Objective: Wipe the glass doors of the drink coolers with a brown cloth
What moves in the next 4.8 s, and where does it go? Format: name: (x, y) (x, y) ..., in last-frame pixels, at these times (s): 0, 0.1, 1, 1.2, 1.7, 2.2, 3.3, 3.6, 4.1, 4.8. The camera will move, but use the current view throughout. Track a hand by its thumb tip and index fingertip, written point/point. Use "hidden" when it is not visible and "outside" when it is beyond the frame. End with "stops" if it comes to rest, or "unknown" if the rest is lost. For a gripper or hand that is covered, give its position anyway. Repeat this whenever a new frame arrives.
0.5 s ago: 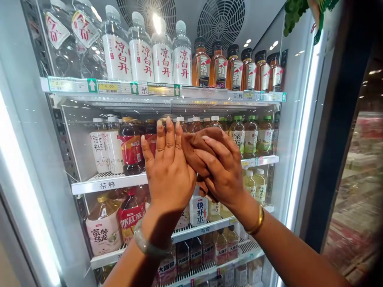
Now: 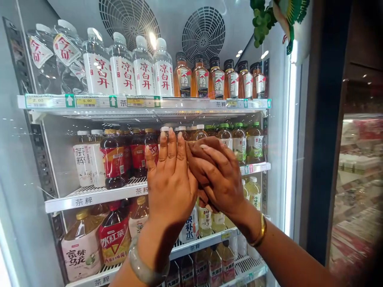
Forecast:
brown cloth: (201, 158) (207, 148) (221, 146) (239, 143) (242, 144) (249, 146) (276, 135) (278, 144) (282, 142) (290, 114)
left hand: (188, 167)/(184, 135) (193, 165)/(191, 133) (211, 162)/(211, 132) (213, 160)/(213, 130) (218, 159)/(218, 129) (232, 158)/(233, 130) (260, 155)/(264, 129) (267, 154)/(272, 129) (275, 150)/(278, 127) (280, 133)/(279, 110)
right hand: (204, 170)/(197, 157) (212, 162)/(207, 150) (226, 164)/(224, 148) (238, 157)/(241, 140) (243, 157)/(243, 143) (251, 159)/(250, 146) (276, 147)/(275, 134) (275, 156)/(277, 144) (284, 153)/(285, 140) (289, 123)/(289, 110)

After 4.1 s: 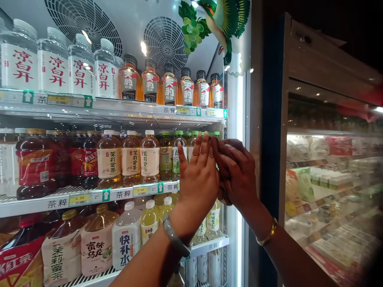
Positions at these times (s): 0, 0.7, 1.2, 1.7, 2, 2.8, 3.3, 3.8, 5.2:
brown cloth: (221, 156) (231, 127) (228, 115) (219, 107) (206, 111) (193, 95) (179, 88) (161, 83) (90, 82)
left hand: (213, 165)/(215, 140) (220, 147)/(218, 122) (212, 133)/(210, 106) (203, 123)/(198, 96) (195, 120)/(190, 93) (186, 114)/(180, 86) (166, 111)/(162, 79) (152, 104)/(148, 72) (69, 99)/(65, 58)
right hand: (224, 168)/(221, 154) (232, 136)/(229, 123) (229, 121)/(225, 109) (219, 113)/(214, 101) (206, 119)/(200, 104) (194, 100)/(187, 87) (182, 94)/(173, 81) (165, 88)/(155, 73) (83, 82)/(82, 69)

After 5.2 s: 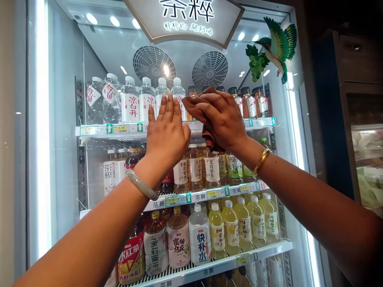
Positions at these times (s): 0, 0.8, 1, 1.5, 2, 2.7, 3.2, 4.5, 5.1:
brown cloth: (199, 112) (155, 102) (158, 107) (138, 111) (110, 115) (70, 101) (72, 102) (98, 80) (122, 93)
left hand: (186, 125)/(182, 98) (162, 127)/(158, 100) (153, 127)/(151, 98) (133, 129)/(128, 102) (105, 133)/(99, 105) (76, 130)/(68, 104) (78, 127)/(70, 100) (94, 103)/(88, 76) (114, 103)/(111, 74)
right hand: (199, 113)/(192, 104) (160, 107)/(156, 97) (157, 112)/(153, 103) (139, 115)/(134, 106) (115, 122)/(105, 111) (72, 106)/(65, 96) (74, 105)/(71, 98) (96, 84)/(97, 79) (117, 95)/(118, 86)

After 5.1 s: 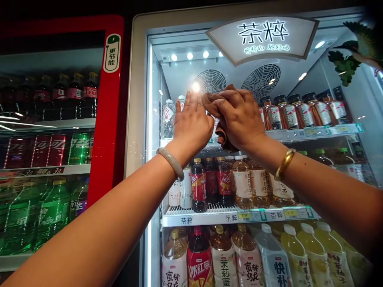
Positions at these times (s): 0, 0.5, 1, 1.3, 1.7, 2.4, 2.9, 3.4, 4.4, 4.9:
brown cloth: (215, 108) (222, 108) (230, 110) (248, 101) (255, 99) (278, 104) (291, 103) (311, 103) (354, 94) (363, 100)
left hand: (205, 116)/(202, 93) (212, 120)/(208, 96) (223, 118)/(220, 94) (234, 112)/(225, 89) (243, 113)/(232, 92) (265, 110)/(253, 89) (282, 109)/(272, 87) (304, 104)/(293, 82) (345, 103)/(334, 80) (358, 105)/(346, 82)
right hand: (215, 109)/(210, 102) (223, 108)/(218, 102) (233, 113)/(226, 105) (249, 103)/(243, 94) (257, 100)/(251, 94) (282, 104)/(273, 94) (297, 102)/(284, 93) (313, 102)/(302, 94) (358, 93)/(338, 88) (368, 98)/(352, 94)

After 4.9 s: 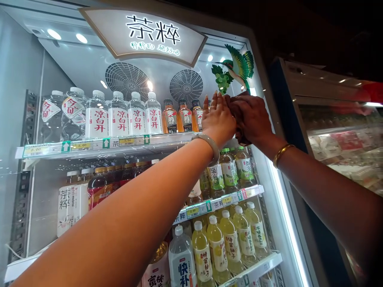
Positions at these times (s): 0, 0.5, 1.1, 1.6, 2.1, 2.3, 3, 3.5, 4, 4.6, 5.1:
brown cloth: (235, 112) (227, 113) (219, 127) (213, 133) (195, 131) (182, 118) (130, 141) (75, 145) outside outside outside
left hand: (229, 115)/(225, 96) (223, 119)/(218, 100) (211, 133)/(206, 111) (200, 138)/(195, 115) (181, 140)/(177, 115) (173, 137)/(168, 113) (129, 150)/(126, 122) (79, 160)/(80, 127) (15, 172)/(19, 133) outside outside
right hand: (234, 110)/(231, 106) (228, 119)/(223, 110) (219, 130)/(215, 121) (212, 133)/(209, 124) (194, 132)/(191, 123) (183, 119)/(179, 112) (137, 146)/(127, 133) (82, 153)/(72, 137) (7, 166)/outside outside outside

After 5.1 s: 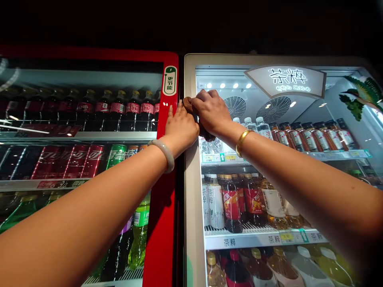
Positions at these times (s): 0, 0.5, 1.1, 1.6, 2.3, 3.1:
brown cloth: (194, 110) (192, 123) (192, 166) (196, 218) (196, 264) outside
left hand: (193, 122)/(188, 110) (190, 132)/(187, 112) (188, 176)/(187, 148) (195, 229)/(190, 193) outside/(182, 248) outside
right hand: (197, 106)/(193, 106) (195, 121)/(192, 119) (195, 171)/(189, 162) (199, 236)/(190, 220) outside/(189, 273) outside

